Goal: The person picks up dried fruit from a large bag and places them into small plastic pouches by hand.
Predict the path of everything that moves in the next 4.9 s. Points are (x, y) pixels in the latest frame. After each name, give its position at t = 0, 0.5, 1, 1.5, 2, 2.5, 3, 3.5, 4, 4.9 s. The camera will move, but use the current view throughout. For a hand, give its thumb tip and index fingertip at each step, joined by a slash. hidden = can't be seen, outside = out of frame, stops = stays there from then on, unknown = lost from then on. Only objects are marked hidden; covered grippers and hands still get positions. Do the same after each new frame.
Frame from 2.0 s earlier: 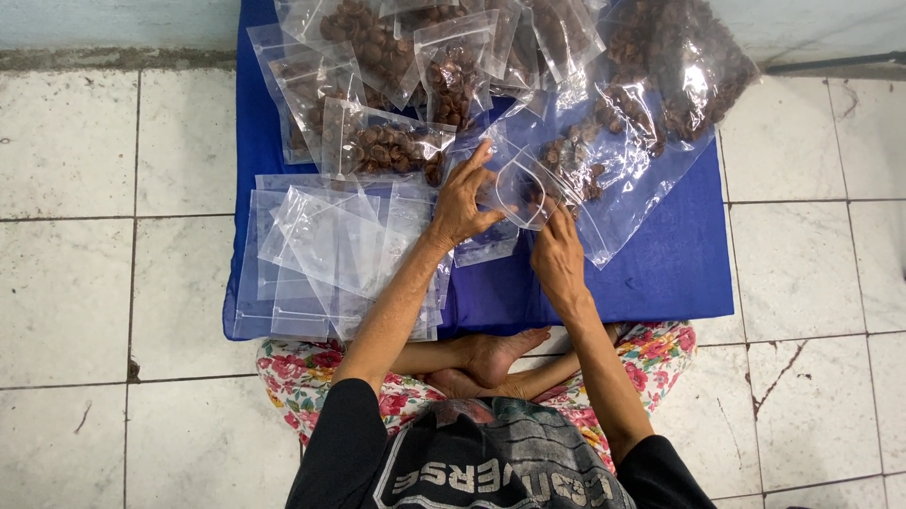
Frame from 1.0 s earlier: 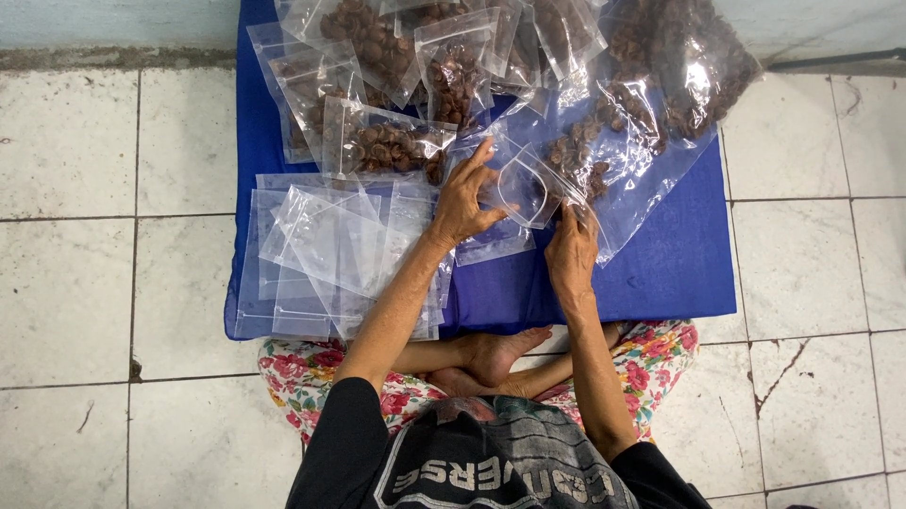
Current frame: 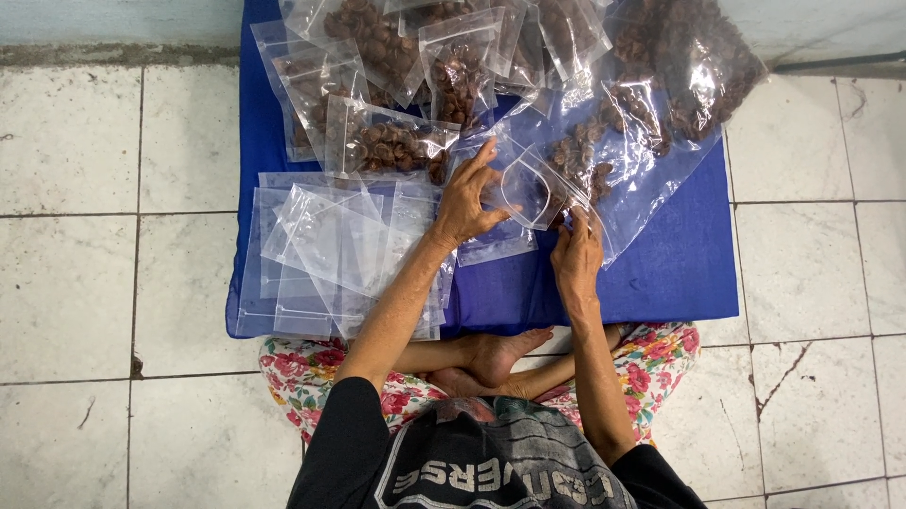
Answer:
pinch of brown dried fruit: (565, 218) (560, 223) (587, 243) (560, 159) hidden hidden hidden hidden hidden hidden
pinch of brown dried fruit: hidden hidden hidden hidden hidden (560, 218) (562, 219) (547, 238) (603, 203) hidden
right hand: (563, 228)/(570, 208) (552, 230)/(563, 203) (575, 249)/(597, 222) (549, 187)/(569, 149) (548, 243)/(549, 226) (553, 224)/(569, 204) (555, 224)/(567, 208) (539, 244)/(555, 218) (590, 211)/(624, 181) (545, 245)/(549, 227)

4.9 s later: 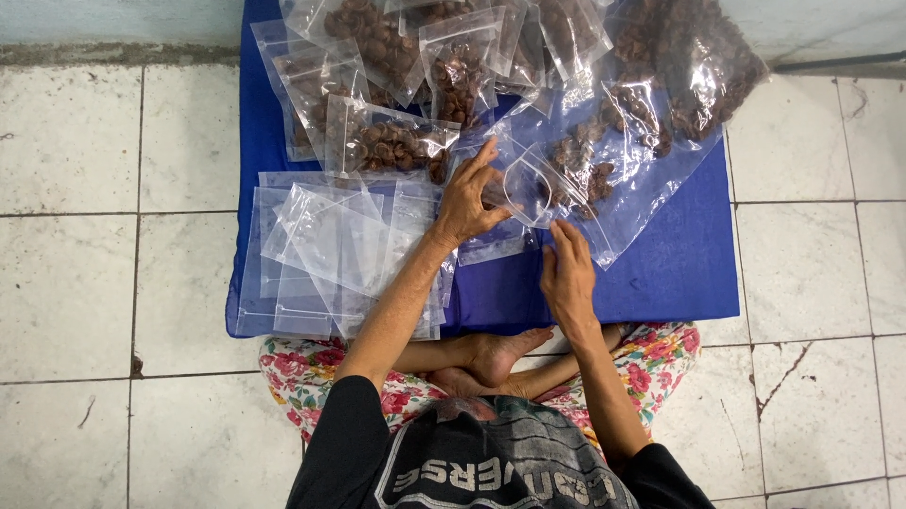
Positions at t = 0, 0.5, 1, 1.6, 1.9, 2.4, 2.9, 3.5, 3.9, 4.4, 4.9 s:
right hand: (547, 244)/(551, 226) (571, 148)/(603, 133) (601, 104)/(611, 102) (542, 142)/(555, 118) (556, 152)/(570, 129) (567, 204)/(581, 172) (569, 245)/(560, 231) (551, 224)/(563, 212) (555, 230)/(561, 218) (594, 209)/(604, 187) (603, 188)/(608, 157)

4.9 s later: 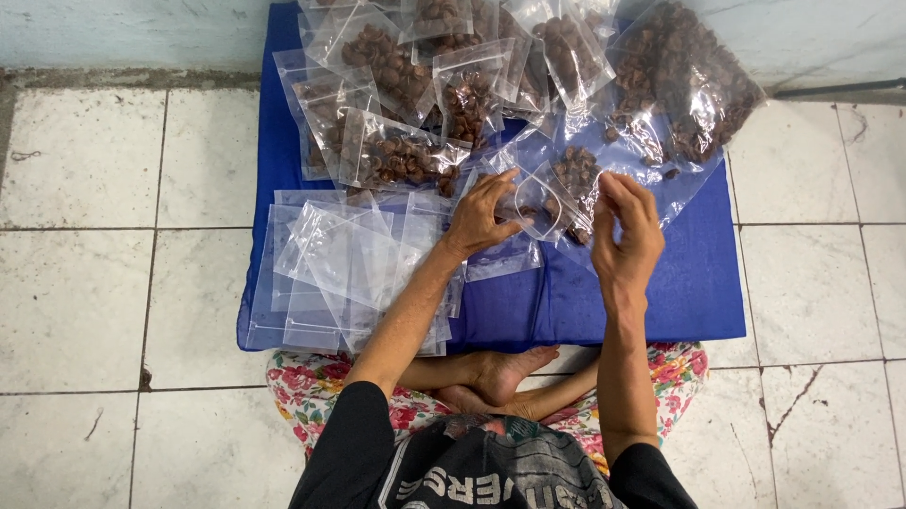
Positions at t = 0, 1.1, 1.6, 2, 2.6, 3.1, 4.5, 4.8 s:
right hand: (604, 204)/(608, 173) (556, 229)/(568, 214) (571, 235)/(574, 225) (574, 226)/(571, 207) (546, 219)/(568, 214) (551, 223)/(565, 218) (564, 266)/(557, 255) (570, 246)/(571, 228)

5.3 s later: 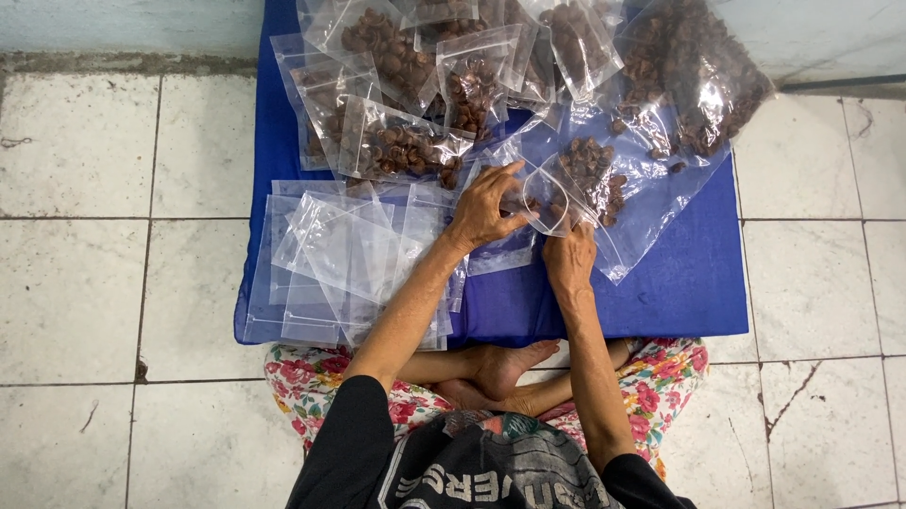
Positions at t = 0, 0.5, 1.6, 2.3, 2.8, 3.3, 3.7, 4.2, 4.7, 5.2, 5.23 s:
pinch of brown dried fruit: hidden hidden hidden hidden hidden hidden (574, 238) (586, 255) (553, 198) hidden hidden
left hand: (535, 215)/(519, 193) (534, 215)/(519, 192) (527, 217)/(519, 194) (533, 215)/(518, 194) (535, 215)/(518, 192) (536, 216)/(518, 193) (536, 216)/(519, 194) (534, 217)/(517, 194) (535, 216)/(520, 189) (504, 197)/(499, 151) (496, 188)/(492, 149)
right hand: (557, 228)/(554, 210) (564, 236)/(566, 226) (585, 199)/(590, 171) (579, 256)/(575, 244) (573, 240)/(579, 208) (570, 232)/(572, 215) (564, 238)/(573, 217) (574, 266)/(590, 245) (552, 192)/(547, 185) (566, 211)/(563, 211) (567, 212)/(564, 212)

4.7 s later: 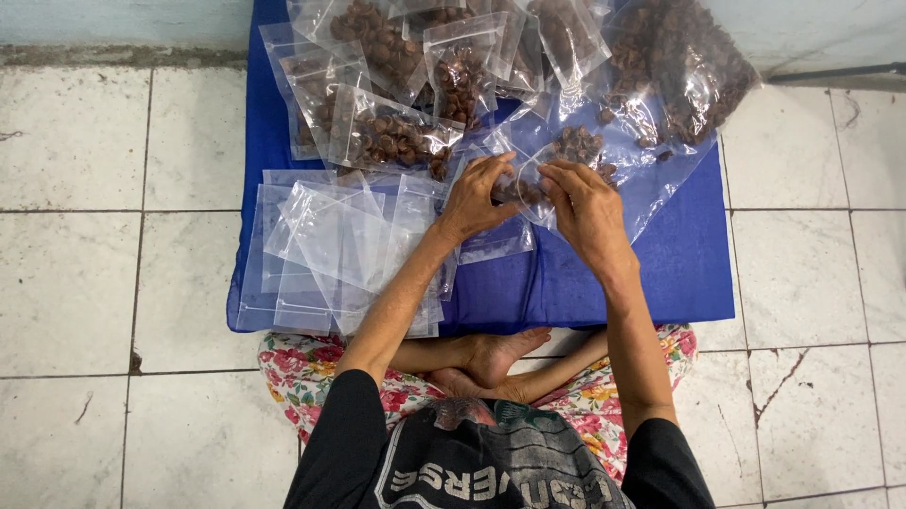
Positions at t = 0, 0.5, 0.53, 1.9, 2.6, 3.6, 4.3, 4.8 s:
small clear zip pouch: (524, 184) (514, 189) (514, 187) (484, 180) (512, 178) (489, 192) (494, 189) (499, 197)
left hand: (528, 205)/(512, 177) (496, 184)/(491, 139) (489, 176)/(484, 138) (430, 170)/(436, 144) (495, 224)/(495, 208) (466, 198)/(470, 186) (436, 202)/(464, 186) (424, 199)/(459, 182)
right hand: (542, 178)/(538, 171) (557, 197)/(554, 198) (558, 198)/(555, 198) (547, 190)/(537, 191) (540, 166)/(536, 174) (547, 158)/(535, 144) (525, 222)/(527, 222) (518, 220)/(517, 229)

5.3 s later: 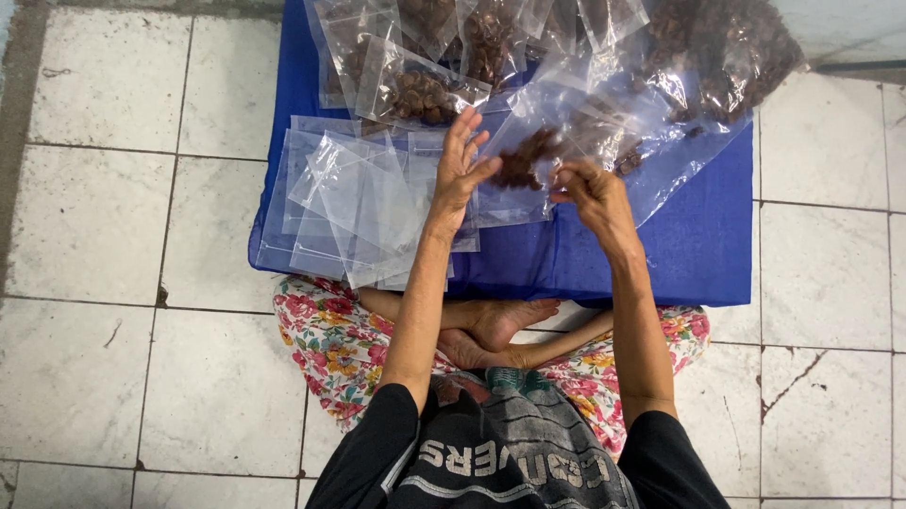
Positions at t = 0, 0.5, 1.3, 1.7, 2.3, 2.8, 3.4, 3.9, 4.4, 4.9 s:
small clear zip pouch: (552, 141) (549, 136) (521, 172) (516, 168) (507, 173) (504, 174) (508, 155) stops
left hand: (502, 156)/(470, 106) (508, 155)/(514, 143) (543, 204)/(457, 148) (541, 206)/(465, 152) (528, 202)/(452, 149) (525, 202)/(450, 148) (525, 192)/(460, 130) (532, 194)/(466, 127) (537, 197)/(474, 128) (531, 192)/(463, 125)
right hand: (562, 170)/(555, 167) (556, 165)/(555, 161) (534, 190)/(529, 180) (529, 214)/(521, 207) (547, 184)/(560, 149) (557, 178)/(563, 163) (556, 174)/(555, 167) (588, 170)/(599, 162) (561, 143)/(552, 131) (547, 199)/(543, 188)

